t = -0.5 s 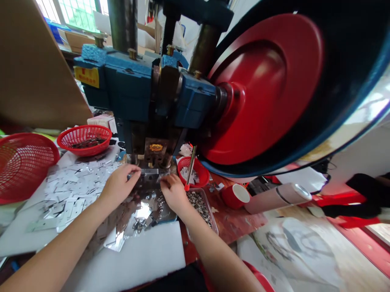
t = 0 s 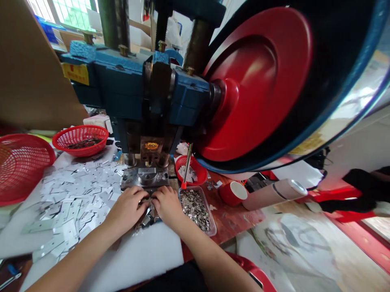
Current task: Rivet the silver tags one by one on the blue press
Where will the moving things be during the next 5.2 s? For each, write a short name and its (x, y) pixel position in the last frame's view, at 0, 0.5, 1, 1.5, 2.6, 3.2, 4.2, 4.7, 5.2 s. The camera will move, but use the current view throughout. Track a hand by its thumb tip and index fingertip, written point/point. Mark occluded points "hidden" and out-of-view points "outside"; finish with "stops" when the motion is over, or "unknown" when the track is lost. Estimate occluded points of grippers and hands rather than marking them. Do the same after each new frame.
silver rectangular tag: (146, 176) (146, 176) (146, 176) (146, 176) (147, 169) (149, 169) (164, 164) hidden hidden
silver rectangular tag: hidden hidden hidden hidden hidden hidden hidden (121, 207) (122, 198)
left hand: (146, 200)/(149, 197) (145, 196)/(147, 195) (143, 197)/(145, 195) (134, 184)/(135, 180) (143, 168)/(144, 167) (141, 165)/(143, 163) (111, 227)/(114, 213) (124, 211)/(124, 201) (125, 198)/(125, 196)
right hand: (154, 199)/(152, 197) (162, 188)/(158, 181) (168, 185)/(167, 186) (150, 171)/(148, 170) (153, 174)/(149, 171) (162, 174)/(156, 170) (169, 167)/(167, 167) (161, 201)/(159, 202) (151, 172)/(148, 172)

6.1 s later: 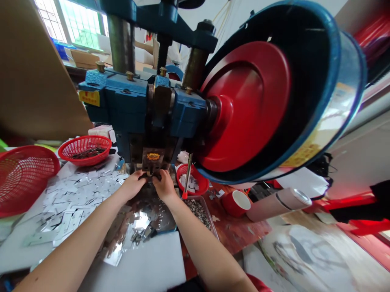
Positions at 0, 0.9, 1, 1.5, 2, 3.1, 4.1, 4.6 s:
left hand: (147, 178)/(151, 175) (146, 205)/(152, 201) (147, 209)/(155, 204) (148, 209)/(153, 207) (147, 203)/(150, 199) (142, 178)/(143, 177) (144, 177)/(147, 173) (144, 177)/(147, 174)
right hand: (155, 177)/(152, 172) (155, 215)/(159, 207) (155, 214)/(159, 206) (154, 212)/(156, 207) (171, 196)/(170, 194) (156, 178)/(151, 176) (155, 183)/(150, 179) (155, 185)/(149, 181)

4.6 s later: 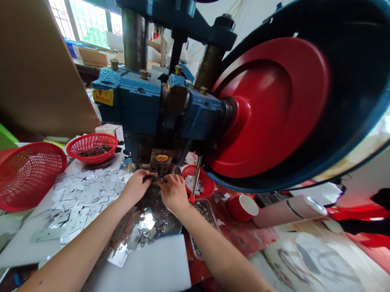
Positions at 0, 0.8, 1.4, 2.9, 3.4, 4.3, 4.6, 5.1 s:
silver rectangular tag: hidden hidden hidden (114, 223) (123, 218) (148, 189) (155, 177) (156, 177)
left hand: (150, 177)/(153, 174) (125, 196)/(126, 188) (151, 189)/(149, 177) (116, 228)/(117, 220) (125, 208)/(126, 217) (143, 191)/(144, 187) (152, 178)/(154, 176) (153, 177)/(157, 175)
right hand: (161, 185)/(155, 181) (200, 198)/(190, 193) (193, 196)/(184, 197) (169, 210)/(165, 210) (164, 199)/(161, 199) (160, 182)/(154, 180) (160, 178)/(158, 175) (160, 180)/(158, 174)

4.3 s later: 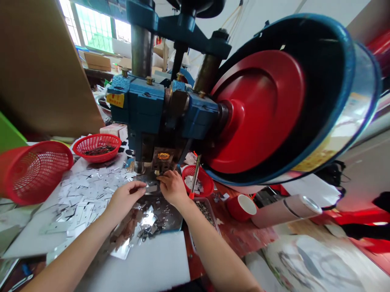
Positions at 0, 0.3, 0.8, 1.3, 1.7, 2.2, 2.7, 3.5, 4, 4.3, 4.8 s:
silver rectangular tag: (150, 187) (156, 176) stops
left hand: (145, 188)/(146, 185) (154, 176)/(155, 175) (155, 176)/(159, 175) (148, 204)/(148, 203) (147, 199)/(150, 198) (141, 189)/(143, 187) (148, 176)/(150, 175) (152, 175)/(153, 174) stops
right hand: (161, 181)/(156, 178) (161, 177)/(160, 174) (161, 179)/(159, 174) (176, 191)/(172, 190) (172, 194)/(170, 193) (167, 184)/(164, 184) unknown

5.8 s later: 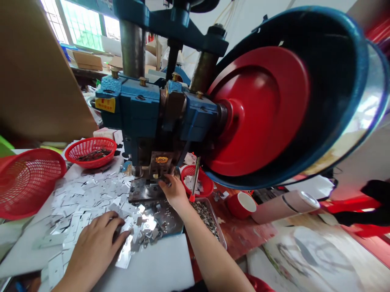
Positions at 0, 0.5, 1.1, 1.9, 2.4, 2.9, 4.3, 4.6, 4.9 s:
silver rectangular tag: hidden hidden (136, 208) (149, 195) (150, 210) (156, 188) (154, 182) stops
left hand: (126, 230)/(122, 224) (127, 227)/(123, 231) (139, 209)/(139, 205) (146, 198)/(145, 190) (149, 209)/(148, 211) (149, 210)/(152, 206) (135, 199)/(136, 192) (137, 202)/(138, 196) (141, 194)/(141, 191)
right hand: (163, 181)/(164, 179) (179, 199)/(175, 197) (160, 185)/(158, 186) (158, 194)/(153, 192) (159, 204)/(150, 201) (162, 187)/(158, 187) (175, 196)/(172, 194) (171, 194)/(168, 197) (158, 181)/(156, 182)

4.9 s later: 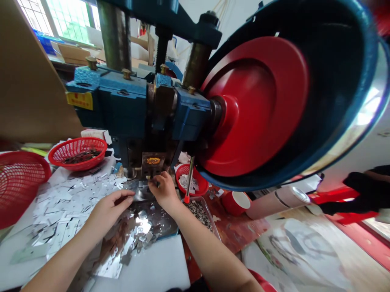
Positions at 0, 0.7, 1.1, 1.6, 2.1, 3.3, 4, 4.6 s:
left hand: (132, 197)/(134, 193) (143, 179)/(143, 179) (143, 180)/(144, 180) (144, 180)/(144, 178) (146, 181)/(147, 179) (116, 210)/(120, 205) (122, 213)/(123, 211) (122, 215)/(123, 210)
right hand: (151, 183)/(149, 183) (156, 181)/(151, 179) (155, 187)/(148, 183) (156, 189)/(149, 183) (153, 190)/(150, 188) (159, 182)/(160, 179) (167, 220)/(165, 220) (149, 180)/(148, 179)

